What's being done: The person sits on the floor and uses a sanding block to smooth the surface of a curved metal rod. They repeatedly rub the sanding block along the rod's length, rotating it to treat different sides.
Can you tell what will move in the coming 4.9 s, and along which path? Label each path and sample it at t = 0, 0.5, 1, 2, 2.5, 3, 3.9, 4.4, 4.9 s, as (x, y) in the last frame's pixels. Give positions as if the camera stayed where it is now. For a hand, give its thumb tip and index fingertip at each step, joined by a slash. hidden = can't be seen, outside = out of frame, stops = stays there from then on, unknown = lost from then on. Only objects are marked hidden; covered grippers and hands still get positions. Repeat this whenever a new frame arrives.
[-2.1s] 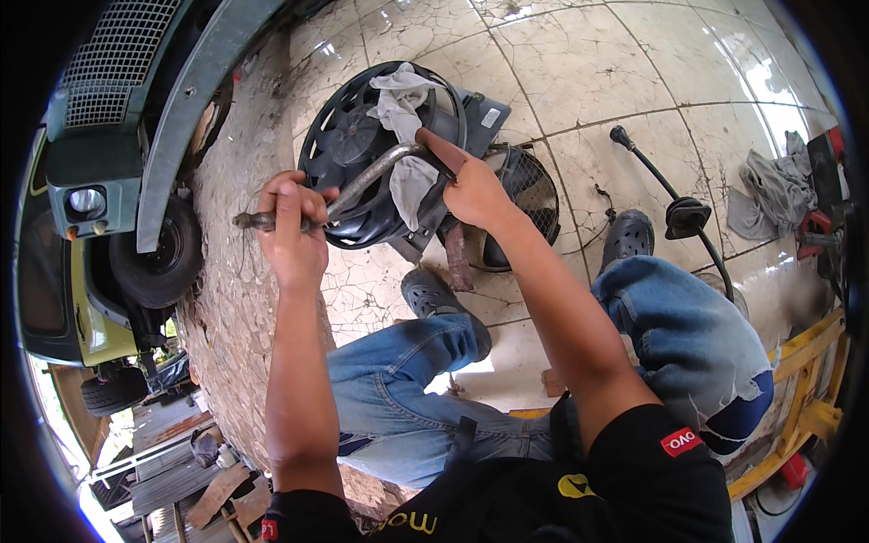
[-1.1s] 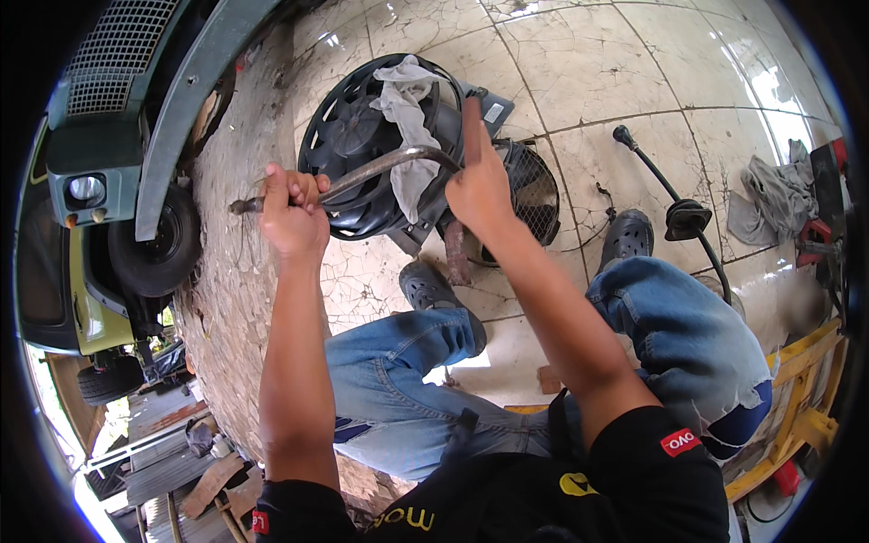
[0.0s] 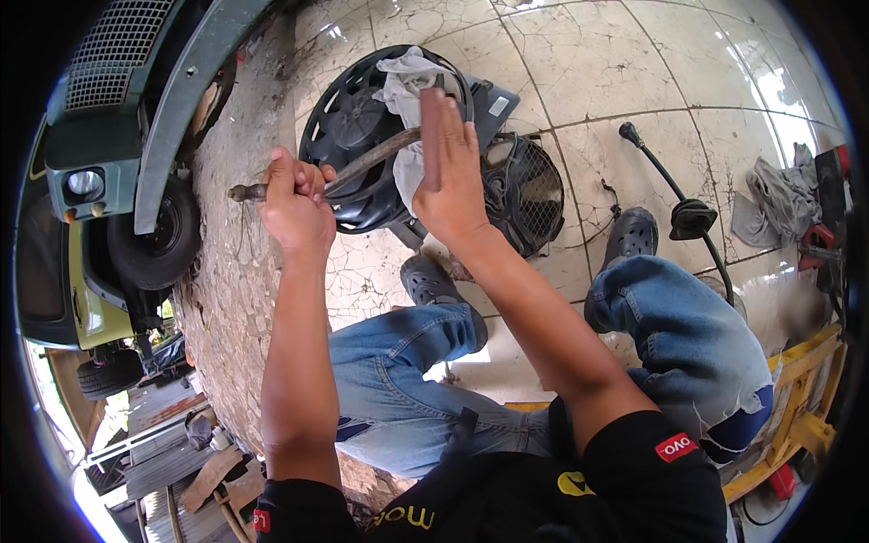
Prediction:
curved metal rod: (382, 151) (379, 145) (377, 147) (374, 152) (374, 156) (379, 150) (379, 149) (383, 153) (400, 155)
reddish-brown sanding block: (432, 138) (453, 135) (429, 140) (445, 145) (431, 130) (439, 130) (472, 113) stops
left hand: (272, 145)/(292, 180) (276, 147)/(292, 181) (277, 142)/(295, 176) (265, 161)/(284, 193) (267, 165)/(284, 199) (269, 157)/(287, 193) (277, 147)/(292, 184) (287, 144)/(299, 183) (301, 140)/(311, 183)
right hand: (428, 172)/(438, 104) (436, 170)/(456, 109) (429, 176)/(437, 113) (438, 190)/(448, 125) (437, 173)/(430, 112) (445, 177)/(438, 110) (480, 125)/(471, 111) (489, 104)/(459, 100) (498, 97)/(459, 99)

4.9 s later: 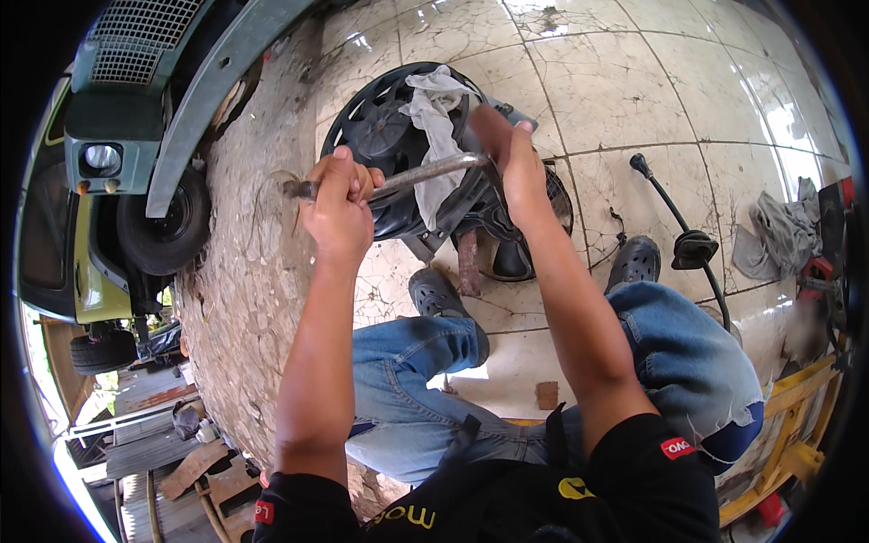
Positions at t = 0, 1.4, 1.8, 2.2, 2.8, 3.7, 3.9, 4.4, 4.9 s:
curved metal rod: (428, 171) (421, 172) (406, 168) (379, 173) (390, 179) (417, 197) (413, 201) (434, 194) (434, 202)
reddish-brown sanding block: (490, 132) (467, 134) (506, 132) (443, 175) (462, 164) (482, 181) (510, 179) (491, 197) (467, 231)
left hand: (336, 147)/(342, 188) (333, 156)/(339, 196) (307, 156)/(317, 192) (289, 176)/(300, 206) (298, 175)/(307, 208) (320, 133)/(335, 152) (318, 140)/(331, 157) (343, 155)/(370, 165) (341, 174)/(365, 168)
right hand: (519, 124)/(482, 122) (472, 141)/(462, 133) (504, 138)/(498, 127) (439, 214)/(449, 144) (470, 204)/(455, 140) (499, 222)/(468, 167) (511, 221)/(494, 161) (477, 218)/(477, 166) (470, 261)/(469, 194)

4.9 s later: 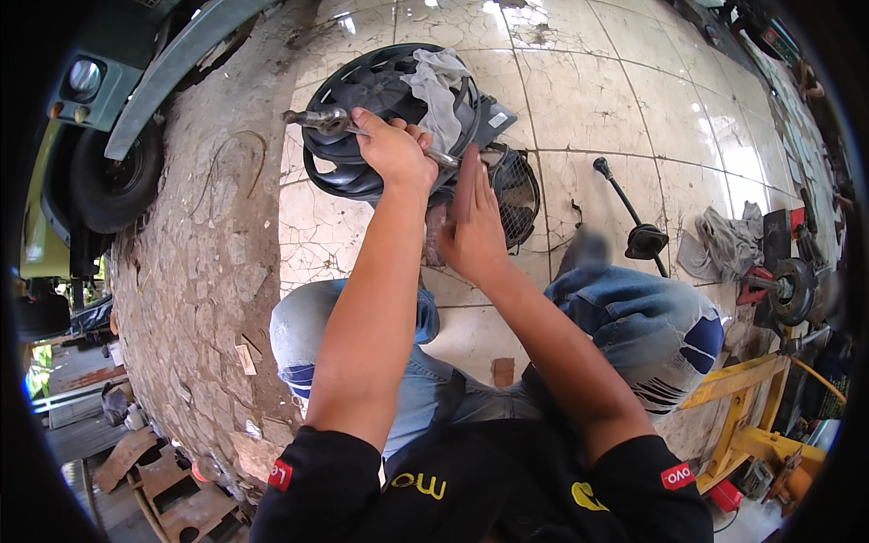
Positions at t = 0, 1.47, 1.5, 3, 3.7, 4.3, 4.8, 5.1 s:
curved metal rod: (434, 155) (418, 169) (420, 171) (473, 160) (477, 157) (438, 152) (421, 159) (415, 161)
reddish-brown sanding block: (464, 183) (458, 184) (465, 178) (501, 162) (505, 154) (489, 159) (488, 168) (483, 170)
left hand: (352, 111)/(373, 113) (332, 128)/(359, 141) (338, 125)/(364, 141) (394, 90)/(416, 107) (399, 90)/(421, 109) (359, 102)/(380, 110) (347, 112)/(367, 122) (342, 115)/(363, 130)
right hand: (460, 214)/(475, 148) (456, 211)/(472, 150) (458, 209)/(470, 148) (486, 203)/(505, 133) (484, 191)/(503, 127) (478, 191)/(482, 122) (481, 202)/(474, 137) (482, 208)/(474, 145)

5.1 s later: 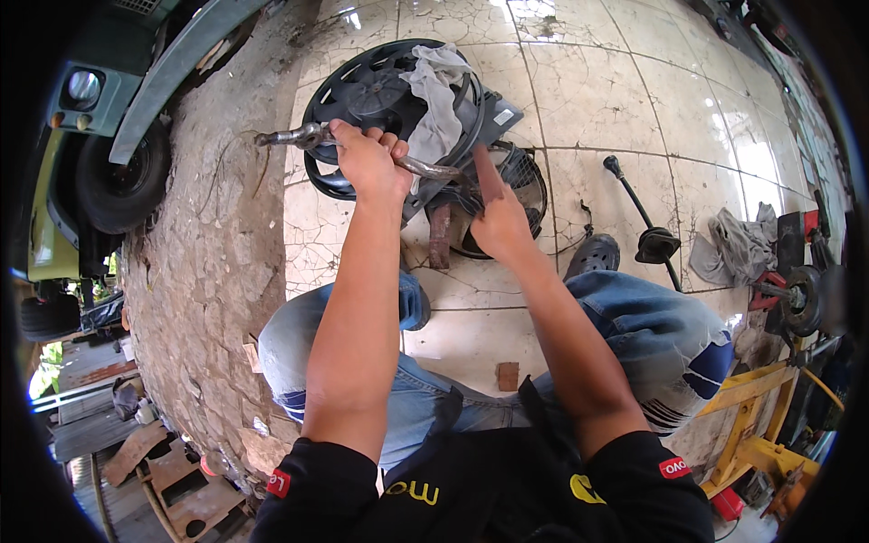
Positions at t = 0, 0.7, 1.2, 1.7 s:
reddish-brown sanding block: (486, 174) (465, 182) (449, 183) (471, 170)
right hand: (485, 214)/(476, 148) (473, 215)/(467, 158) (469, 211)/(456, 149) (462, 212)/(468, 149)

